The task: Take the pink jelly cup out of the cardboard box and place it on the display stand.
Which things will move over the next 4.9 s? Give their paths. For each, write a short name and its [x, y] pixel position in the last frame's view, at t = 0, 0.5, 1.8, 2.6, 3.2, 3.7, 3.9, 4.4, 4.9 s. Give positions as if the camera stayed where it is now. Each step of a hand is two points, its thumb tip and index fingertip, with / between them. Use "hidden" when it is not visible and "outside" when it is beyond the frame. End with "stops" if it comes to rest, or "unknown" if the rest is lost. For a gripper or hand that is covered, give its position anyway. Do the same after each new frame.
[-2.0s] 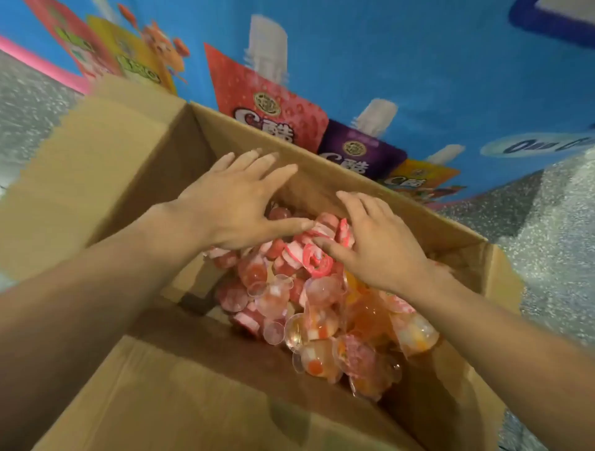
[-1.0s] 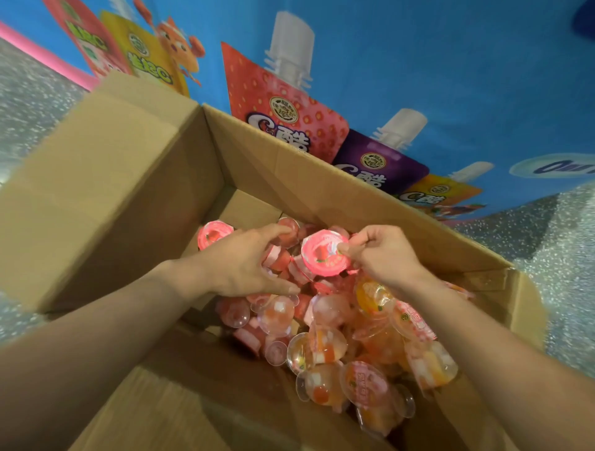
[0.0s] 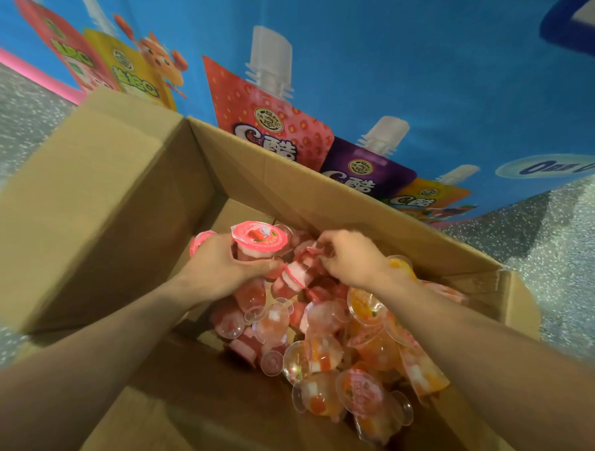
pink jelly cup: [258, 241] [229, 243] [215, 243] [206, 236] [284, 133] hidden hidden hidden hidden
pink jelly cup: hidden hidden hidden [274, 244] [347, 134] hidden hidden hidden hidden
left hand: [280, 265]/[273, 254] [249, 265]/[246, 255] [238, 264]/[234, 259] [233, 256]/[230, 256] [310, 192]/[313, 152] unknown
right hand: [319, 255]/[316, 246] [301, 275]/[280, 258] [293, 273]/[290, 272] [285, 250]/[279, 244] [334, 126]/[342, 145] unknown

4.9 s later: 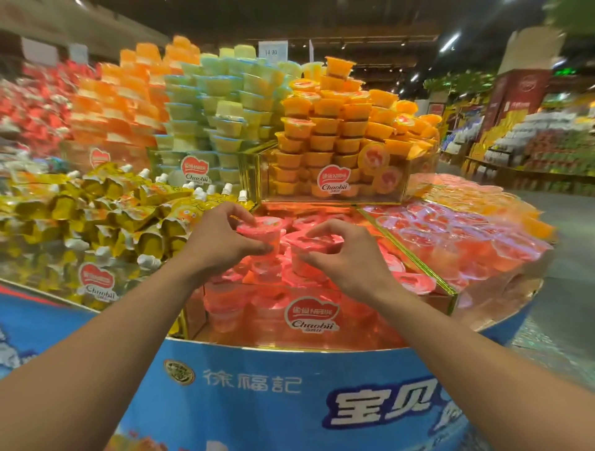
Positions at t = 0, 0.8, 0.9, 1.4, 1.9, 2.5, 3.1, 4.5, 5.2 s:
left hand: [275, 250]/[254, 226] [278, 261]/[256, 232] [279, 260]/[258, 230] [257, 336]/[256, 243] outside/[207, 410] outside outside outside outside
right hand: [297, 252]/[305, 235] [296, 254]/[309, 232] [296, 256]/[309, 235] [266, 344]/[270, 267] outside/[230, 439] outside outside outside outside

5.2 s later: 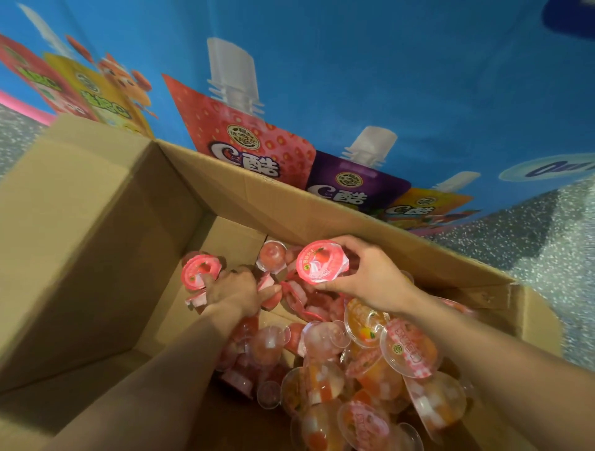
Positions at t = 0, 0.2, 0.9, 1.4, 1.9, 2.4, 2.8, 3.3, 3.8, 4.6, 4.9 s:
pink jelly cup: [322, 263] [325, 264] [335, 212] outside hidden hidden hidden hidden hidden hidden hidden
pink jelly cup: hidden [266, 290] [258, 208] hidden hidden hidden hidden hidden hidden hidden hidden
left hand: [280, 284]/[248, 285] [280, 287]/[260, 285] [259, 246]/[245, 170] unknown
right hand: [314, 287]/[321, 245] [318, 289]/[325, 247] [323, 261]/[338, 193] unknown

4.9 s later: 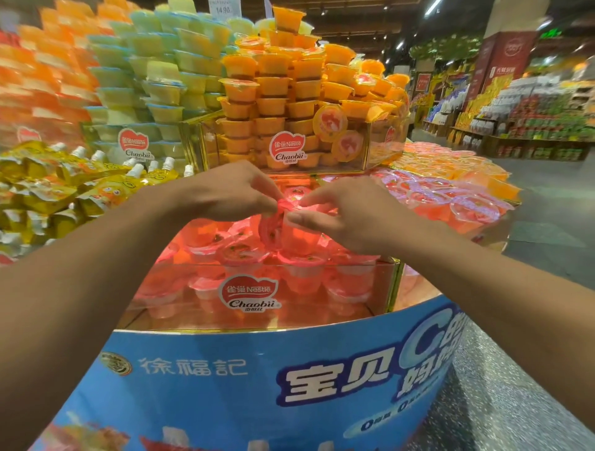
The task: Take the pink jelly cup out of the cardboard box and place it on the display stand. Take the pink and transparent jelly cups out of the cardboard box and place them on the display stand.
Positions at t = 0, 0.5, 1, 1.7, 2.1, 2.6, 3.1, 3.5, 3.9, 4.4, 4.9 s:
pink jelly cup: [271, 227] [265, 223] [241, 225] [246, 224] [243, 226] [244, 231] [245, 229] [245, 231] [245, 231] [245, 231] hidden
left hand: [278, 212]/[287, 212] [263, 206]/[265, 201] [242, 192]/[250, 187] [229, 190]/[242, 197] [250, 194]/[248, 205] [255, 236]/[262, 212] [256, 240]/[258, 203] [230, 264]/[249, 197] [153, 369]/[193, 264] outside/[152, 408] outside
right hand: [281, 213]/[293, 207] [308, 226]/[298, 207] [305, 228]/[296, 201] [299, 225]/[299, 208] [293, 223]/[294, 206] [294, 228]/[292, 206] [281, 238]/[290, 201] [230, 268]/[248, 196] [161, 410]/[185, 295] outside/[171, 431] outside

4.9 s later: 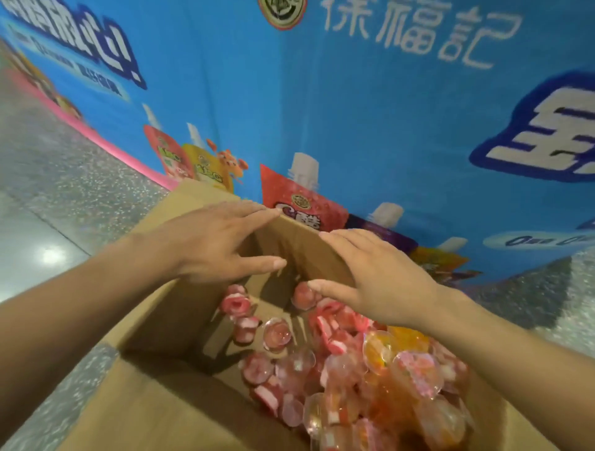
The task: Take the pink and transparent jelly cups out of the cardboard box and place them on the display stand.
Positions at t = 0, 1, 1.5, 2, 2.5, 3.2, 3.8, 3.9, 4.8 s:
pink jelly cup: [245, 329] [245, 329] [245, 329] [253, 316] [254, 281] [259, 277] [257, 275] [255, 267] [248, 251]
pink jelly cup: [305, 296] [305, 296] [305, 296] [305, 296] [305, 296] [299, 297] [292, 292] [296, 283] [313, 260]
left hand: [283, 260]/[283, 205] [265, 310]/[261, 275] [255, 331]/[238, 307] [256, 328]/[241, 294] [257, 306]/[247, 255] [265, 296]/[247, 249] [264, 297]/[251, 249] [261, 289]/[250, 251] [253, 256]/[249, 225]
right hand: [310, 280]/[320, 236] [279, 352]/[286, 314] [287, 342]/[297, 306] [298, 318]/[308, 291] [307, 304]/[309, 288] [312, 300]/[307, 286] [296, 298]/[291, 274] [295, 287]/[293, 270] [319, 251]/[300, 261]

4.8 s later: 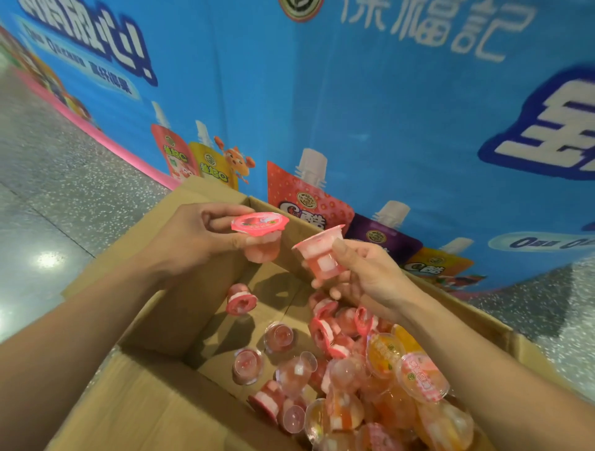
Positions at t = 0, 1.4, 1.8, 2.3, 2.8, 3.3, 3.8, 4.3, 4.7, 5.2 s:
pink jelly cup: [260, 234] hidden hidden outside outside outside outside outside stops
pink jelly cup: [322, 252] hidden hidden outside outside outside outside outside stops

